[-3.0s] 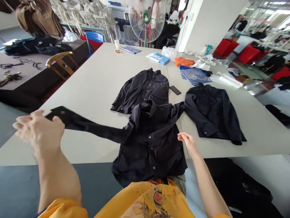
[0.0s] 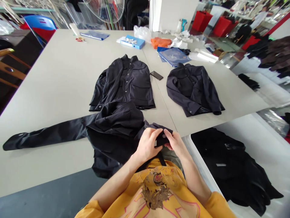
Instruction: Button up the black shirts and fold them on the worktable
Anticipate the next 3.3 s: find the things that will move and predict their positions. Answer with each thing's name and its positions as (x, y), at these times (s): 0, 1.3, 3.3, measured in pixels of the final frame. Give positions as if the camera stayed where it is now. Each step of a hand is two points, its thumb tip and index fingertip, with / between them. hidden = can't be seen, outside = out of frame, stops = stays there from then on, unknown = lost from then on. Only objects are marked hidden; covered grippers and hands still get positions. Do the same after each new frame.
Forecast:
left hand: (161, 142)/(162, 130) (164, 133)/(163, 134) (167, 136)/(165, 136)

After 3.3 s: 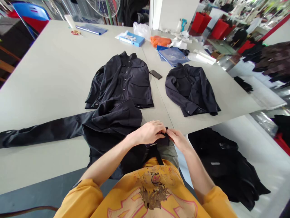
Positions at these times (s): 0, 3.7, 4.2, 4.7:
black button-up shirt: (113, 133) (228, 106) (193, 89) (193, 87)
left hand: (166, 136)/(164, 136) (255, 63)/(237, 66) (174, 112)/(170, 108) (166, 108)/(168, 104)
right hand: (166, 130)/(166, 137) outside (194, 106)/(197, 105) unknown

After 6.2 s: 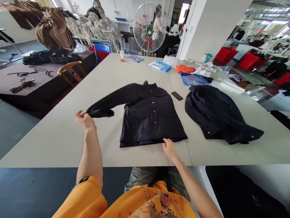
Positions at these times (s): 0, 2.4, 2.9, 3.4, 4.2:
black button-up shirt: (150, 115) hidden (158, 140) (159, 143) (144, 146)

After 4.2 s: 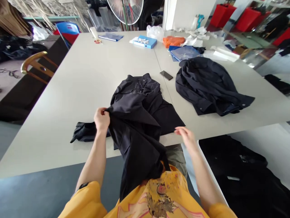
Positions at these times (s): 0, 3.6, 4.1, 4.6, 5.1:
black button-up shirt: (136, 133) (220, 151) (251, 152) (205, 88) (209, 89)
black button-up shirt: (156, 103) (156, 103) (156, 103) (145, 112) (141, 118)
left hand: (109, 114)/(109, 110) (185, 203)/(174, 180) (225, 133)/(217, 128) (163, 101)/(166, 98) (147, 130)/(152, 125)

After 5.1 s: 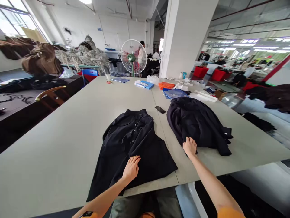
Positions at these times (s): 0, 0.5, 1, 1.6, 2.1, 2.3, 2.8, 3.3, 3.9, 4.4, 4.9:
black button-up shirt: (131, 151) (132, 150) (129, 156) (134, 156) (136, 160) (139, 161) (133, 157) (142, 163) (143, 163) (143, 162) (131, 173)
left hand: (137, 166)/(143, 160) (132, 181)/(133, 175) (129, 176)/(133, 171) (142, 172)/(143, 165) (152, 190)/(155, 187) (140, 161)/(147, 158) unknown
right hand: (183, 144)/(184, 139) (138, 170)/(137, 172) (213, 153)/(213, 146) (155, 188)/(152, 187) unknown

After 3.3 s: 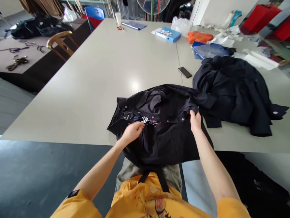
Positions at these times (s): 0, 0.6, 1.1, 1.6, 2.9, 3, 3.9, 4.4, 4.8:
black button-up shirt: (159, 124) (159, 125) (160, 124) (147, 131) (155, 123) (156, 123) (158, 122) (159, 120) (156, 121)
left hand: (140, 128)/(143, 127) (129, 156)/(131, 152) (135, 143)/(136, 139) (63, 144)/(57, 140) (116, 109)/(115, 112) (121, 107)/(117, 110) (135, 114)/(132, 116) (137, 113)/(140, 114) (153, 125)/(156, 120)
right hand: (192, 110)/(191, 109) (180, 123)/(183, 122) (180, 122)/(183, 120) (175, 126)/(178, 125) unknown

